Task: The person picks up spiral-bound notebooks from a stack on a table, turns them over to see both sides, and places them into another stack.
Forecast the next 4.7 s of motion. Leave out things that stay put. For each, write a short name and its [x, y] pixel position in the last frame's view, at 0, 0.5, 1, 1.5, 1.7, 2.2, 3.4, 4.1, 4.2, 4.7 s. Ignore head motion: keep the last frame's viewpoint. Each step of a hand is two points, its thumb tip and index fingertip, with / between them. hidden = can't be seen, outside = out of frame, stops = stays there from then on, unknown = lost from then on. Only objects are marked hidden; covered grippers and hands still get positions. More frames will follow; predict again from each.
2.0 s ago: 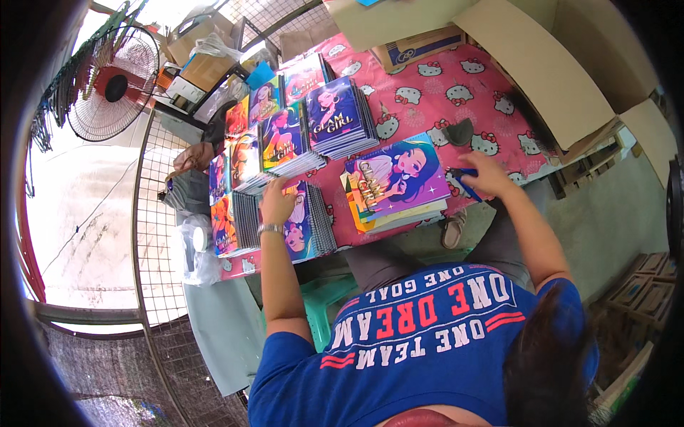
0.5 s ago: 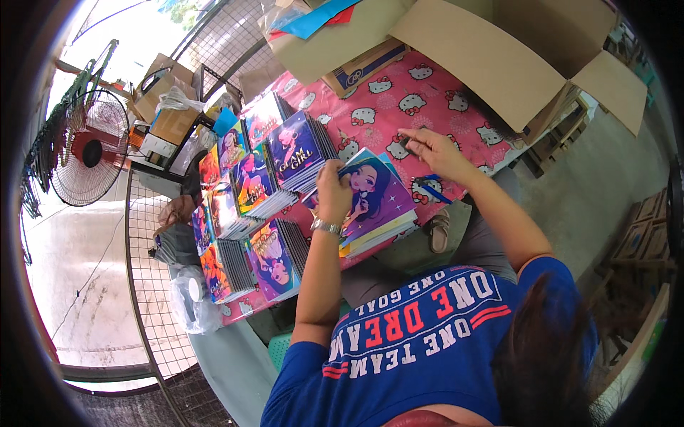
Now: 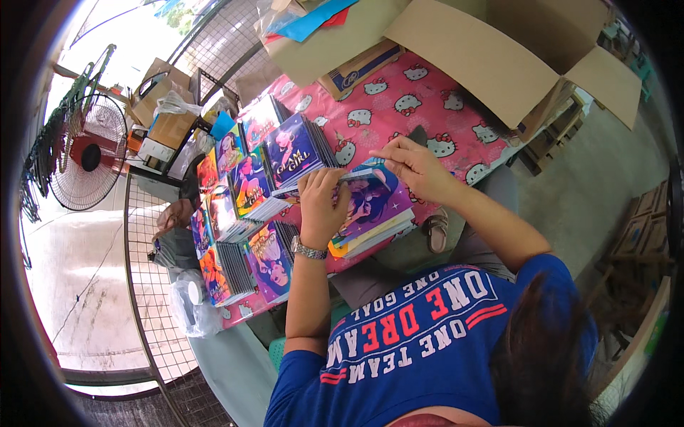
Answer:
purple Glam Girl notebook: [344, 179] [344, 182] [344, 180] [343, 185] [339, 189] [344, 192] [348, 198] [353, 201] [353, 200] [359, 203]
dark green rubber pad: [417, 137] [417, 137] [417, 137] [417, 137] [409, 143] [379, 171] [361, 170] [354, 176] [351, 179] [336, 167]
black spiral coil: hidden hidden hidden hidden hidden hidden [417, 191] [398, 189] [396, 189] [378, 190]
left hand: [345, 186]/[345, 173] [356, 183]/[346, 175] [359, 182]/[349, 177] [370, 188]/[367, 172] [370, 193]/[365, 182] [372, 201]/[354, 190] [363, 203]/[340, 184] [361, 201]/[337, 187] [359, 203]/[336, 189] [327, 203]/[315, 192]
right hand: [385, 169]/[372, 155] [382, 179]/[370, 169] [383, 173]/[376, 167] [386, 182]/[371, 155] [377, 144]/[372, 138] [385, 172]/[365, 166] [368, 171]/[355, 172] [359, 181]/[352, 183] [354, 182]/[352, 182] [341, 171]/[329, 175]

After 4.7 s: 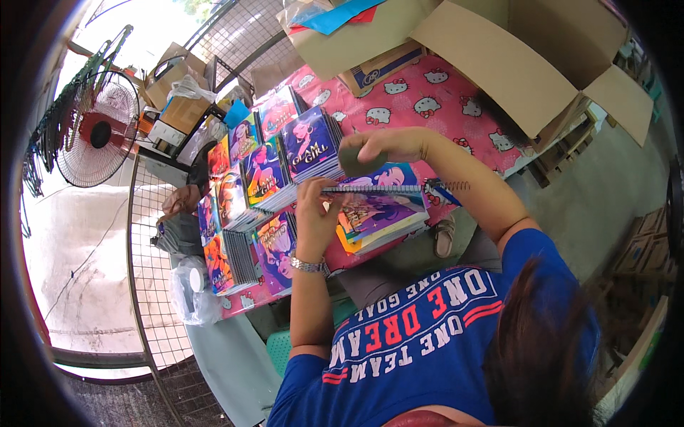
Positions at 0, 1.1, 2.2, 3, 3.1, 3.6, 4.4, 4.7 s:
purple Glam Girl notebook: [374, 200] [373, 169] [317, 197] [277, 252] stops
purple Glam Girl notebook: [385, 213] [385, 213] [385, 213] [385, 213] [385, 213] [385, 213] [365, 189] [364, 194]
blue-handled pliers: [441, 191] [441, 191] [397, 188] [445, 182] stops
dark green rubber pad: [358, 160] [427, 140] stops
black spiral coil: [395, 188] [362, 154] [311, 185] [294, 247] [294, 247] [294, 247] hidden hidden
left hand: [343, 196]/[332, 184] [330, 187]/[327, 180] [276, 220]/[269, 209] [267, 288]/[262, 286] [267, 289]/[261, 288] [331, 187]/[330, 176] [349, 177]/[350, 166] [364, 189]/[368, 176]
right hand: [363, 165]/[349, 168] [428, 166]/[434, 139] [401, 203]/[395, 169] [481, 118]/[485, 110] [483, 118]/[485, 109] [473, 106]/[468, 92] [415, 180]/[415, 151] [399, 185]/[390, 169]

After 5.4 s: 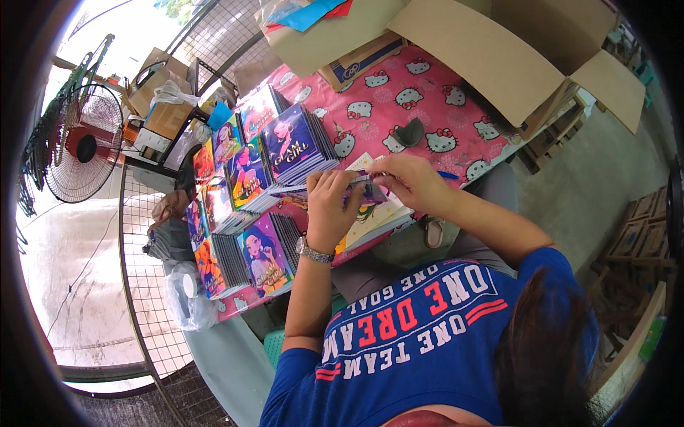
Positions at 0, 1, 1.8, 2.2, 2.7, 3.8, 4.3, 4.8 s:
purple Glam Girl notebook: [337, 192] [337, 196] [344, 194] [346, 193] [348, 190] [349, 190] [357, 188] [360, 189]
dark green rubber pad: [408, 133] [376, 153] [372, 175] [363, 178] [359, 160] [414, 138] [404, 143] [356, 161]
black spiral coil: hidden [422, 205] [409, 198] [413, 191] [398, 182] [391, 183] [387, 172] [387, 175]
left hand: [361, 185]/[357, 178] [356, 202]/[345, 191] [371, 204]/[350, 184] [372, 201]/[349, 183] [352, 194]/[333, 178] [347, 191]/[334, 178] [324, 192]/[312, 178] [333, 191]/[318, 183]
right hand: [380, 184]/[371, 170] [384, 156]/[362, 151] [393, 190]/[361, 182] [381, 184]/[360, 177] [358, 175]/[343, 171] [356, 190]/[354, 172] [396, 149]/[403, 132] [358, 171]/[334, 170]

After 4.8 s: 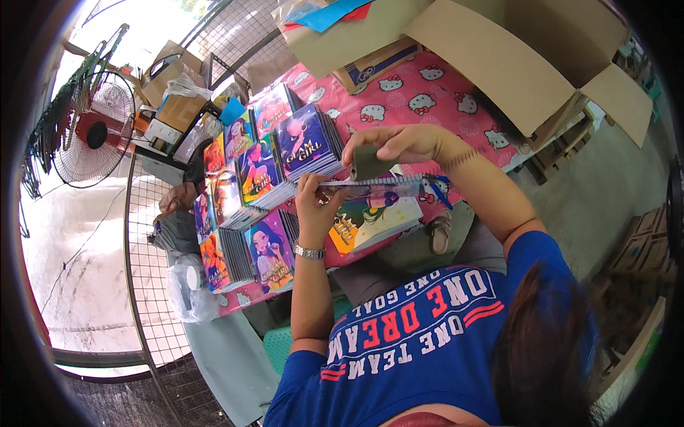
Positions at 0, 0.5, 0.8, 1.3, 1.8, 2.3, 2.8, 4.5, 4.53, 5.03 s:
purple Glam Girl notebook: [371, 191] [376, 190] [374, 190] [368, 168] [352, 160] [358, 156] [264, 257] [276, 249] stops
cream and yellow Glam Girl notebook: [374, 213] [374, 213] [374, 213] [374, 213] [374, 213] [374, 213] [374, 213] [364, 184] [364, 186] [363, 197]
blue-handled pliers: [437, 187] [437, 187] [437, 187] [437, 187] [415, 187] [330, 211] [426, 186] [451, 180] stops
dark green rubber pad: [371, 162] [355, 167] [349, 154] [389, 148] [420, 145] stops
black spiral coil: [401, 178] [395, 182] [389, 181] [361, 154] [340, 143] [346, 148] hidden hidden hidden hidden
left hand: [344, 191]/[330, 182] [344, 189]/[333, 179] [345, 186]/[333, 176] [331, 176]/[323, 169] [321, 177]/[321, 174] [323, 190]/[319, 180] [253, 213]/[253, 209] [359, 190]/[360, 177] [362, 191]/[363, 178] [375, 194]/[367, 189]
right hand: [373, 173]/[348, 170] [356, 173]/[342, 166] [348, 167]/[337, 164] [398, 151]/[400, 134] [422, 197]/[424, 167] [352, 221]/[340, 193] [437, 191]/[430, 170] [412, 193]/[407, 168] [403, 202]/[400, 174] [400, 179]/[390, 175]

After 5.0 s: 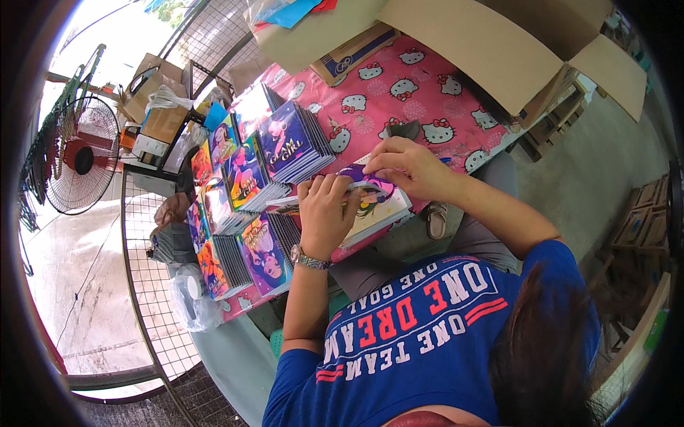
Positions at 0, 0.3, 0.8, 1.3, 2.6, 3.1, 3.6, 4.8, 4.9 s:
cream and yellow Glam Girl notebook: [342, 195] [338, 198] [334, 199] [331, 196] [343, 181] [346, 184] [345, 193] [355, 190] [355, 191]
dark green rubber pad: [404, 130] [404, 130] [404, 130] [404, 130] [379, 160] [374, 153] [359, 175] [333, 165] [329, 174]
black spiral coil: hidden hidden hidden hidden [409, 180] [406, 176] [402, 189] [376, 176] [373, 178]
left hand: [357, 190]/[349, 185] [358, 192]/[351, 186] [365, 192]/[356, 185] [369, 194]/[364, 182] [370, 181]/[351, 171] [358, 180]/[333, 173] [354, 193]/[331, 182] [328, 188]/[317, 183] [327, 192]/[316, 187]
right hand: [380, 172]/[369, 168] [380, 172]/[367, 172] [388, 184]/[371, 179] [383, 178]/[369, 168] [395, 174]/[367, 162] [394, 155]/[354, 152] [378, 179]/[347, 174] [346, 171]/[319, 172] [344, 182]/[322, 173]

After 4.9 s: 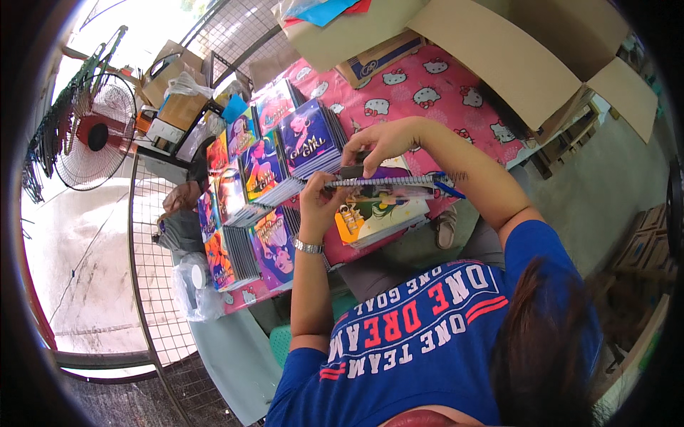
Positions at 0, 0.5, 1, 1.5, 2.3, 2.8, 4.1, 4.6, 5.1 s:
cream and yellow Glam Girl notebook: [379, 190] [378, 191] [381, 172] [373, 172] [374, 191] [370, 177] [375, 159] [272, 245] [274, 249]
blue-handled pliers: [447, 187] [447, 187] [447, 187] [447, 187] [447, 187] [447, 187] [360, 210] [450, 184] [453, 184]
dark green rubber pad: [353, 172] [340, 161] hidden hidden hidden hidden [429, 156] stops
black spiral coil: [395, 180] [386, 182] [380, 153] [361, 151] [363, 153] [364, 154] [361, 152] [295, 236] [292, 241]
left hand: [347, 190]/[336, 184] [344, 187]/[333, 177] [341, 185]/[333, 181] [338, 181]/[331, 179] [337, 189]/[314, 182] [335, 190]/[321, 181] [327, 195]/[326, 184] [255, 274]/[252, 270] [263, 280]/[257, 277]
right hand: [367, 181]/[345, 171] [352, 164]/[331, 165] [376, 156]/[377, 151] [347, 181]/[344, 166] [337, 183]/[331, 165] [345, 194]/[350, 185] [366, 230]/[358, 199] [456, 194]/[450, 172] [489, 110]/[491, 98]

